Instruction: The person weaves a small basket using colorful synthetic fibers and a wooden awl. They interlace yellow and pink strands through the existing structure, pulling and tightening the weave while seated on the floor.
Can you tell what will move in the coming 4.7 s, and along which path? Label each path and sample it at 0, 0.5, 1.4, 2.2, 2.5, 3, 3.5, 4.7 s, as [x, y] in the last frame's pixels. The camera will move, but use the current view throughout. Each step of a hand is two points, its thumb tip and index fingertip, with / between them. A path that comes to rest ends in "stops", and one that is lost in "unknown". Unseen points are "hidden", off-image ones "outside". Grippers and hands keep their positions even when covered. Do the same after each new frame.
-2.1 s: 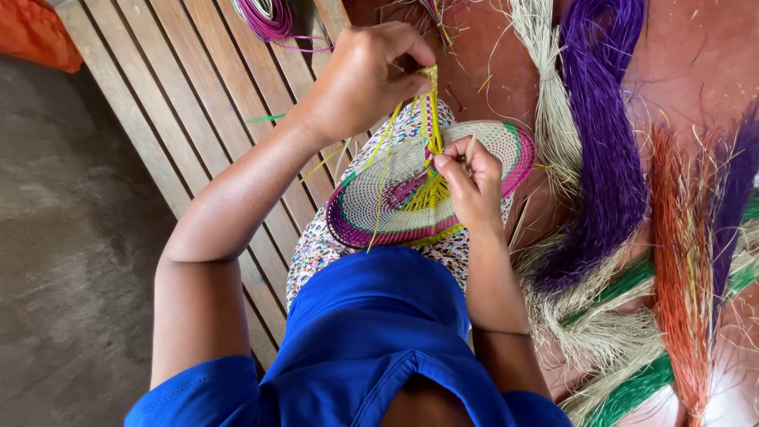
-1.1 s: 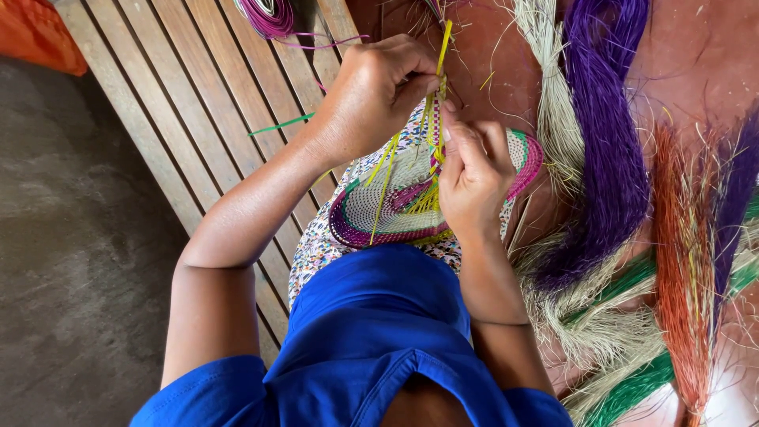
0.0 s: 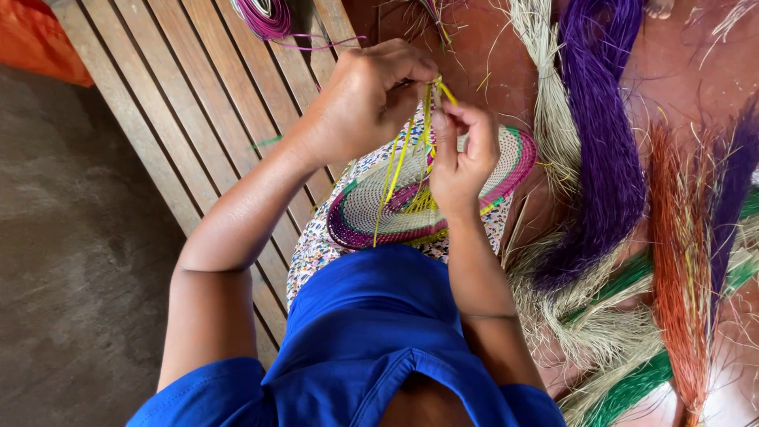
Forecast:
wooden awl: hidden [425, 136] [430, 123] [425, 128] [442, 124] hidden hidden hidden
left hand: [412, 83]/[432, 80] [419, 100]/[434, 115] [408, 85]/[414, 78] [406, 83]/[409, 77] [405, 77]/[408, 73] [412, 80]/[413, 82] [403, 70]/[411, 61] [398, 70]/[407, 75]
right hand: [442, 115]/[448, 108] [428, 128]/[433, 134] [427, 125]/[434, 140] [425, 133]/[432, 144] [437, 132]/[436, 137] [405, 122]/[433, 113] [430, 146]/[434, 145] [435, 130]/[420, 106]

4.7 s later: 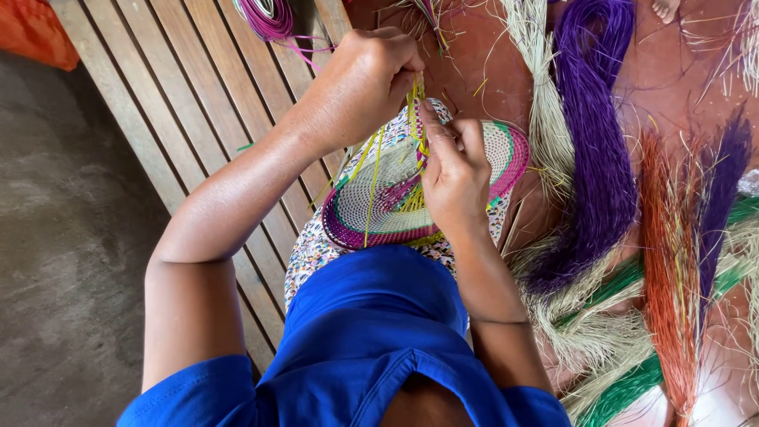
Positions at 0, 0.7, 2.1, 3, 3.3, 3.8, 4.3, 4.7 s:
colorful woven basket piece: [415, 186] [411, 189] [421, 187] [419, 185] [412, 185] [417, 185] [419, 194] [431, 205]
left hand: [401, 73]/[410, 78] [405, 80]/[414, 87] [397, 85]/[406, 86] [390, 70]/[393, 71] [392, 73]/[395, 81] [405, 90]/[421, 75] [409, 101]/[435, 96] [437, 129]/[446, 125]
right hand: [436, 133]/[423, 109] [426, 122]/[429, 105] [426, 126]/[429, 139] [431, 135]/[427, 141] [421, 129]/[440, 118] [433, 139]/[422, 131] [435, 173]/[435, 172] [474, 152]/[475, 112]

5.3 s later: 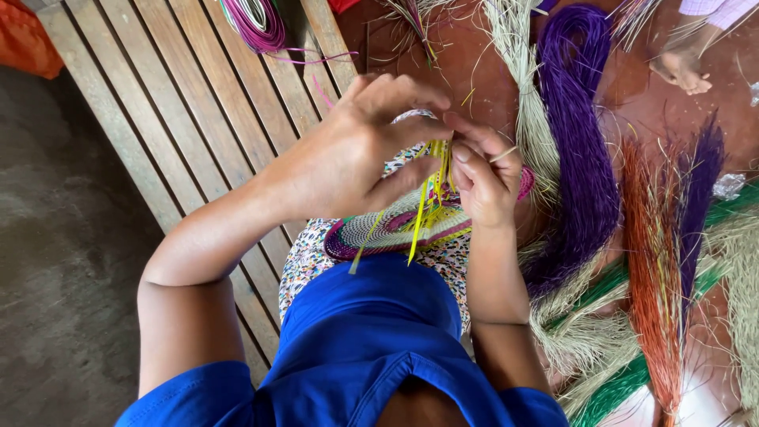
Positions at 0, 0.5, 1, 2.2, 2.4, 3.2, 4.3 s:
colorful woven basket piece: [427, 211] [429, 208] [429, 206] [431, 207] [431, 205] [431, 207] [423, 195]
wooden awl: [499, 157] [496, 141] [491, 133] [499, 142] [505, 140] [503, 136] [436, 173]
left hand: [429, 157]/[447, 133] [444, 132]/[439, 128] [451, 90]/[438, 100] unknown
right hand: [461, 149]/[452, 119] [455, 138]/[449, 106] [444, 129]/[445, 105] [444, 140]/[450, 108] [454, 135]/[468, 93] [459, 131]/[452, 143] [440, 147]/[443, 168]

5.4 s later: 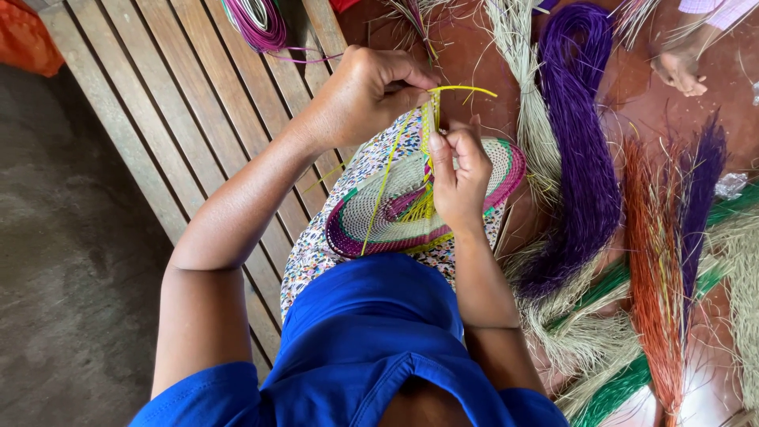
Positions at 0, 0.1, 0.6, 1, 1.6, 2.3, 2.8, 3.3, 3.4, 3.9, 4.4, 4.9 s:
wooden awl: [433, 148] [432, 148] [429, 160] [428, 162] stops
left hand: [430, 91]/[438, 92] [426, 91]/[437, 92] [409, 94]/[423, 99] [419, 99]/[428, 97] [407, 107]/[429, 111] [399, 106]/[421, 111] [408, 112]/[432, 101] [421, 128]/[419, 138] [419, 155]/[417, 162] [413, 84]/[398, 89] [406, 75]/[402, 79] [407, 78]/[398, 82]

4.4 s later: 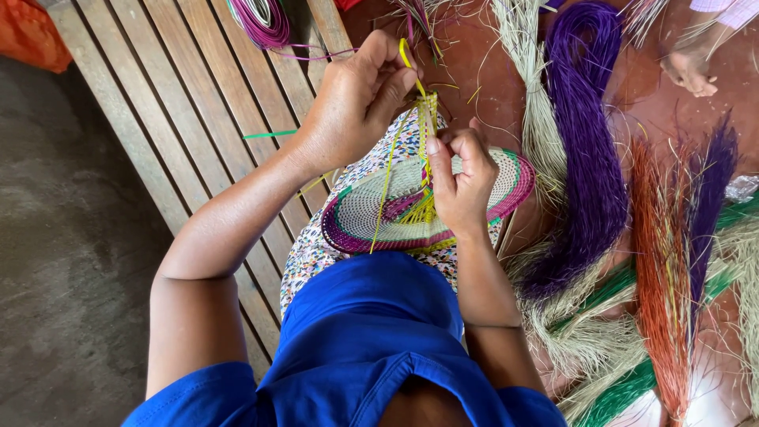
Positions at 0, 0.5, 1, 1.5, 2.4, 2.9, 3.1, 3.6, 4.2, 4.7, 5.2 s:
wooden awl: [428, 164] [428, 163] [449, 130] [481, 128] hidden hidden [517, 238] [447, 160] [450, 185] [450, 158] [453, 157]
left hand: [412, 72]/[407, 77] [413, 75]/[403, 79] [421, 87]/[412, 89] [432, 96]/[427, 100] [462, 128]/[459, 103] [460, 119]/[463, 98] [439, 128]/[464, 102] [453, 98]/[453, 97] [456, 102]/[457, 102] [455, 106]/[460, 100] [460, 110]/[463, 105]
right hand: [435, 140]/[441, 157] [436, 140]/[442, 158] [449, 144]/[445, 157] [478, 142]/[484, 132] [452, 184]/[457, 185] [460, 208]/[467, 207] [482, 214]/[489, 218] [453, 152]/[457, 159] [451, 148]/[459, 169] [459, 143]/[463, 151] [461, 140]/[467, 154]

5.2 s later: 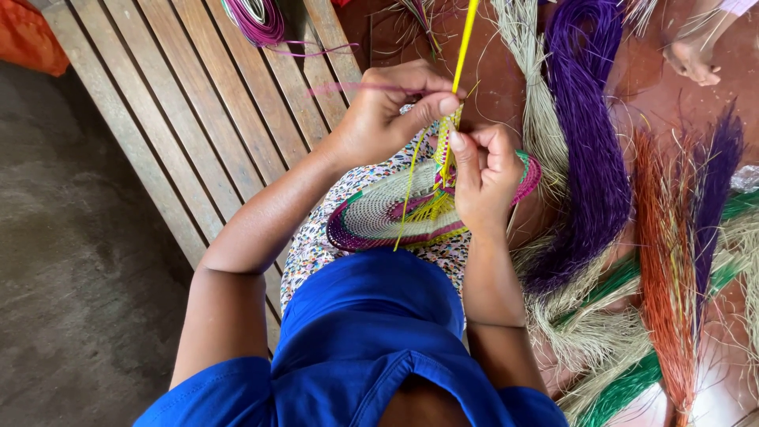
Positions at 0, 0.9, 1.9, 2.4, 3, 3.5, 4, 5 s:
colorful woven basket piece: [433, 197] [433, 196] [425, 190] [423, 189] [420, 188] [421, 185] [423, 187] [426, 189]
wooden awl: [449, 152] hidden [437, 121] [434, 119] [460, 91] [460, 87] [457, 86] [531, 93]
left hand: [455, 103]/[458, 98] [461, 154]/[455, 167] [428, 68]/[424, 70] [421, 58]/[419, 64] [425, 54]/[414, 63] [434, 65]/[418, 67] [430, 100]/[418, 92] [432, 134]/[433, 134]
right hand: [458, 135]/[464, 148] [453, 113]/[457, 127] [439, 112]/[446, 124] [436, 111]/[445, 125] [461, 100]/[453, 108] [461, 98]/[453, 105] [459, 97]/[456, 112] [457, 84]/[456, 76]

